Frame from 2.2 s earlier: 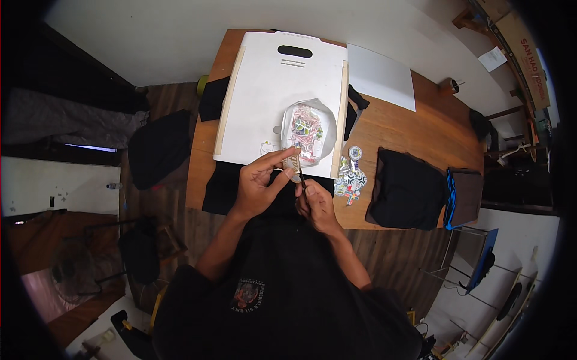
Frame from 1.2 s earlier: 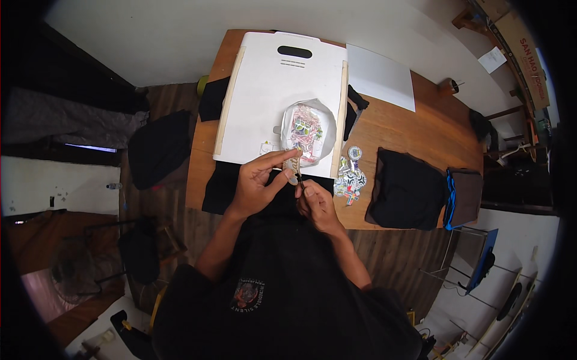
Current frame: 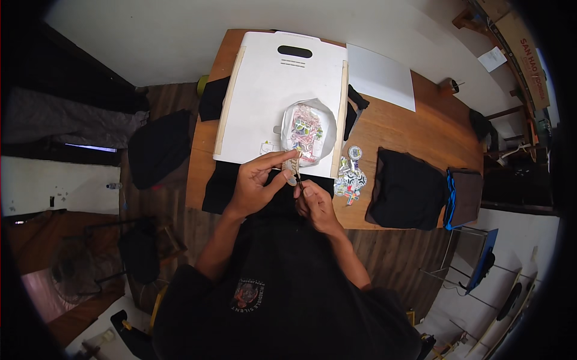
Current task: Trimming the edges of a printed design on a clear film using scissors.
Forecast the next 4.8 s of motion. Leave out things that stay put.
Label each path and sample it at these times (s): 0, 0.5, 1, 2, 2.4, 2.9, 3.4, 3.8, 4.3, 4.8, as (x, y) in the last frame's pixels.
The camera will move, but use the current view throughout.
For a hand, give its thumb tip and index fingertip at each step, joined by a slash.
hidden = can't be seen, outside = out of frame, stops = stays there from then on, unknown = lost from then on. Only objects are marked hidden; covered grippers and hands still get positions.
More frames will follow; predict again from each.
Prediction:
clear film with printed design: (290, 168) (309, 179) (309, 180) (320, 181) (302, 184) stops
small black-handled scissors: (299, 180) (315, 190) (318, 191) (323, 194) (308, 197) (305, 200) (302, 201) (302, 197) stops
left hand: (287, 172)/(292, 149) (304, 182)/(312, 159) (305, 182)/(311, 160) (316, 186)/(317, 161) (296, 182)/(296, 161) (293, 184)/(292, 163) stops
right hand: (304, 186)/(292, 194) (319, 196)/(307, 203) unknown

